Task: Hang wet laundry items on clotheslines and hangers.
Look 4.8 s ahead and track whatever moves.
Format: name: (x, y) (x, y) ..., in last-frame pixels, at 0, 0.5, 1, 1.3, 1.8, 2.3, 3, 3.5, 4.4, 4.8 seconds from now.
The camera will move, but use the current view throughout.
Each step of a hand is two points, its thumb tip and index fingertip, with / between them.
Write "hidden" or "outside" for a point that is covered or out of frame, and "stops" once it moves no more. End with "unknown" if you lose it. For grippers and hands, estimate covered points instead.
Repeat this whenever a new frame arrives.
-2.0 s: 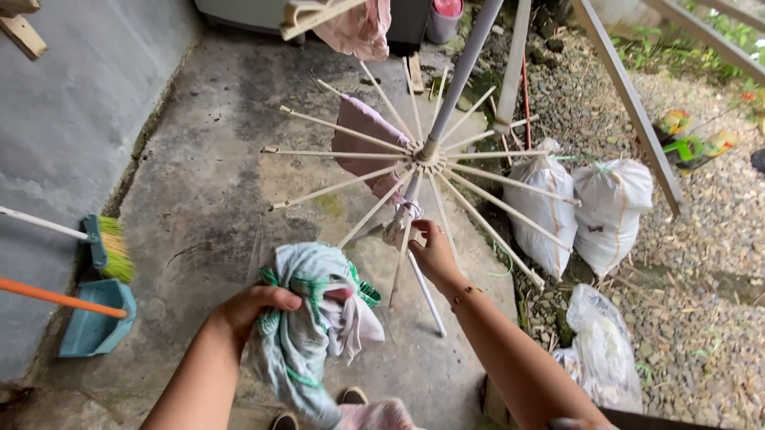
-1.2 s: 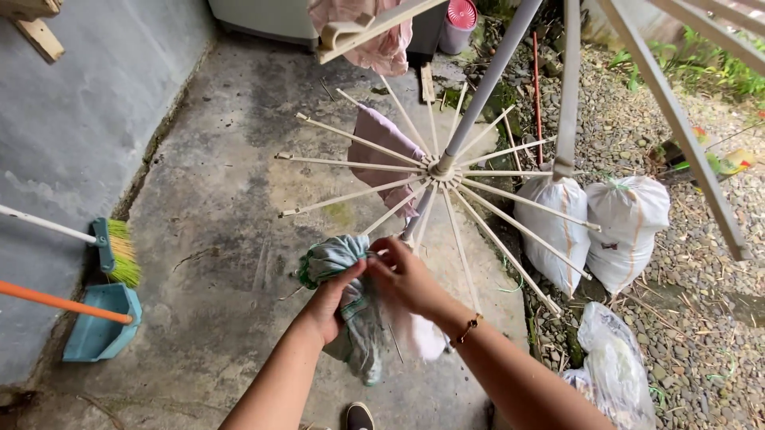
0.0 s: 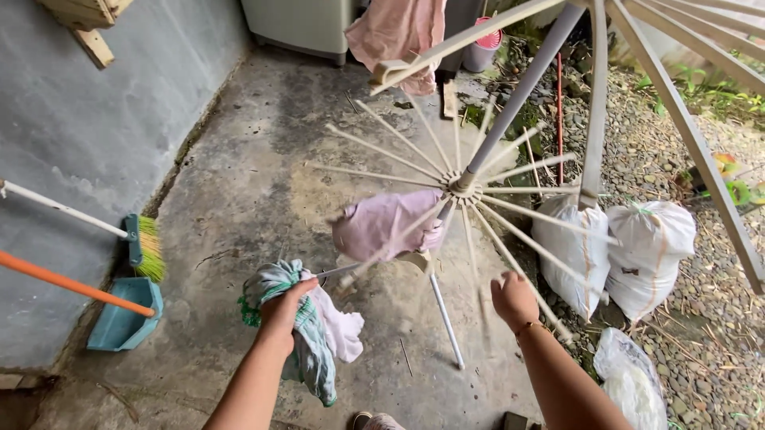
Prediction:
green floral romper: (296, 328) (314, 321) (305, 309) (315, 300) (240, 181) (178, 91) outside (269, 16) (381, 104) (419, 253)
lilac T-shirt: (385, 227) (395, 219) (388, 236) (424, 283) (336, 300) (247, 185) (219, 74) (244, 87) (280, 145) (323, 273)
light pink underwear: (400, 38) (400, 38) (400, 38) (400, 38) (400, 38) (400, 38) (400, 38) (400, 38) (403, 107) (355, 379)
off-white underwear: (341, 328) (342, 332) (333, 305) (345, 324) hidden hidden hidden hidden hidden hidden
rotating spoke drying rack: (461, 191) (411, 143) (411, 143) (411, 143) (411, 143) (411, 143) (430, 144) (405, 79) stops
left hand: (314, 280)/(312, 282) (340, 282)/(338, 283) (333, 280)/(332, 280) (351, 288)/(350, 282) (322, 207)/(317, 176) (255, 84)/(266, 96) (264, 7)/(272, 7) (302, 64)/(321, 69) (340, 156)/(389, 162) (382, 275)/(384, 294)
right hand: (493, 280)/(502, 276) (364, 250)/(376, 214) (405, 248)/(405, 228) (426, 226)/(423, 226) (287, 158)/(276, 131) (293, 16)/outside outside (340, 52)/(380, 7) outside unknown

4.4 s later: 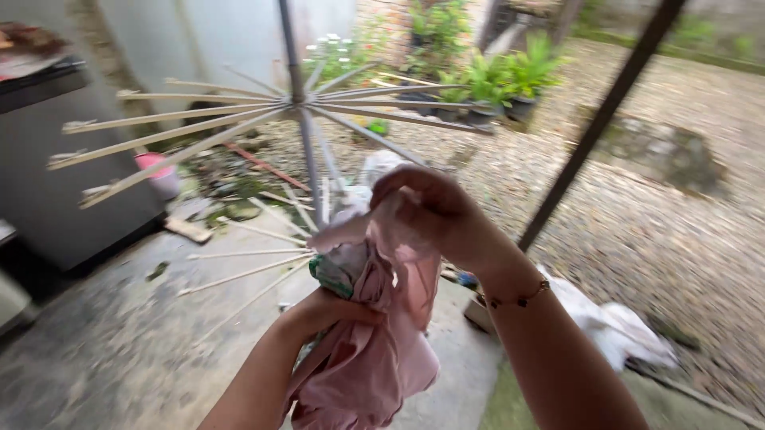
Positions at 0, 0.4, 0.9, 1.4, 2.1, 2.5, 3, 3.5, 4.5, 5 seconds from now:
green floral romper: (338, 269) (436, 305) (645, 304) outside outside outside outside outside outside outside
lilac T-shirt: (356, 364) (438, 386) outside outside outside outside outside outside outside outside
light pink underwear: (400, 245) (619, 317) outside outside outside outside outside outside outside outside
left hand: (374, 319)/(380, 288) (446, 342)/(456, 349) (681, 370)/(703, 388) outside outside outside outside outside outside outside
right hand: (396, 204)/(379, 205) outside/(636, 216) outside outside outside outside outside outside outside outside

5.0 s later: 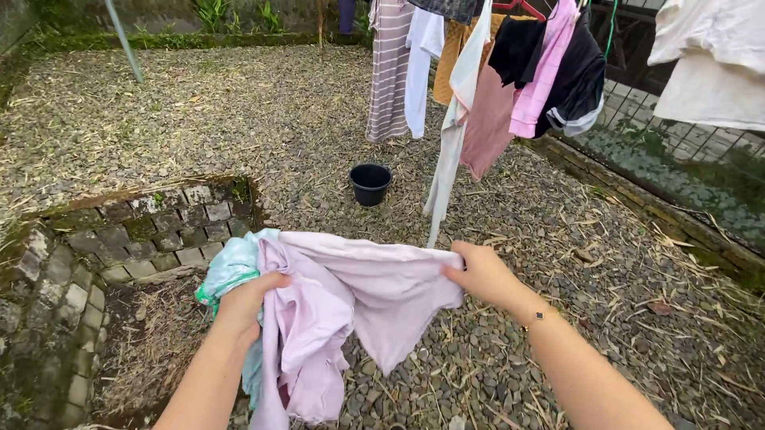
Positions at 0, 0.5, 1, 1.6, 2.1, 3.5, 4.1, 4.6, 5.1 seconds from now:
green floral romper: (235, 272) (278, 227) (259, 168) (357, 174) (387, 195) hidden hidden hidden hidden
lilac T-shirt: (305, 334) (339, 250) (301, 182) (373, 184) (403, 205) hidden hidden hidden hidden
light pink underwear: (388, 287) (372, 188) (339, 115) (377, 102) (404, 110) (337, 12) outside outside outside
left hand: (289, 284)/(284, 266) (327, 202)/(324, 200) (301, 135)/(296, 136) (377, 139)/(371, 133) (403, 167)/(400, 167) (327, 2)/outside outside outside outside
right hand: (444, 271)/(454, 266) (369, 196)/(374, 193) (364, 136)/(361, 121) (384, 115)/(382, 116) (418, 118)/(421, 121) (362, 9)/(362, 1) outside outside outside

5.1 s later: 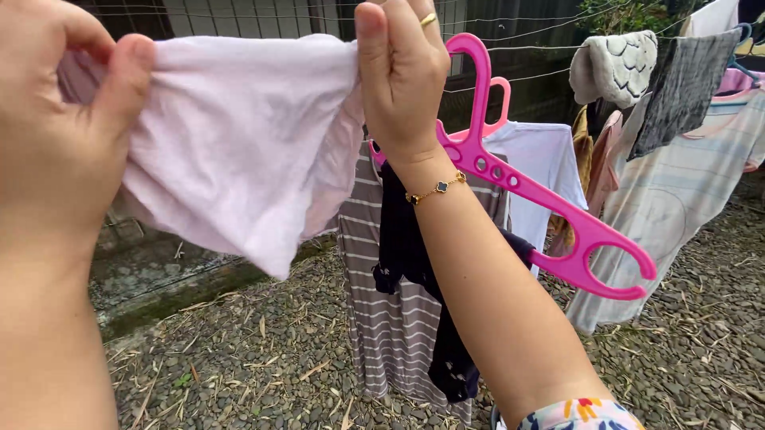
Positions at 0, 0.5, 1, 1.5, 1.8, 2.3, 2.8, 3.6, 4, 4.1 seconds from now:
lilac T-shirt: hidden (578, 388) (578, 388) (578, 388) (578, 388) (572, 378) (620, 344) outside outside outside
light pink underwear: (239, 143) hidden hidden hidden hidden hidden hidden hidden (484, 85) (484, 85)
left hand: (145, 99)/(119, 123) (512, 358)/(508, 341) (630, 379)/(628, 367) (613, 389)/(612, 383) (603, 405)/(600, 398) (607, 411)/(588, 390) (591, 372)/(579, 365) outside unknown
right hand: (359, 2)/(367, 28) (485, 317)/(465, 307) (687, 382)/(673, 376) (649, 389)/(641, 383) (633, 411)/(618, 402) (607, 391)/(598, 383) (638, 291)/(635, 288) outside outside outside

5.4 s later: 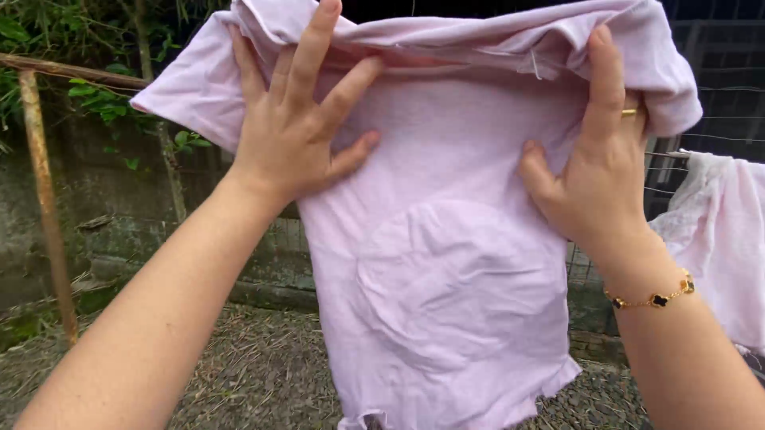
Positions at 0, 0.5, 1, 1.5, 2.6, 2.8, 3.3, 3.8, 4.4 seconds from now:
lilac T-shirt: (436, 221) (427, 228) (460, 236) (421, 200) hidden hidden hidden hidden hidden
left hand: (372, 132)/(370, 63) (391, 149)/(401, 133) (355, 113)/(337, 136) (562, 156)/(551, 118) outside outside outside outside outside
right hand: (530, 147)/(621, 49) (491, 150)/(491, 128) (527, 154)/(544, 161) (530, 268)/(552, 233) outside outside outside outside outside

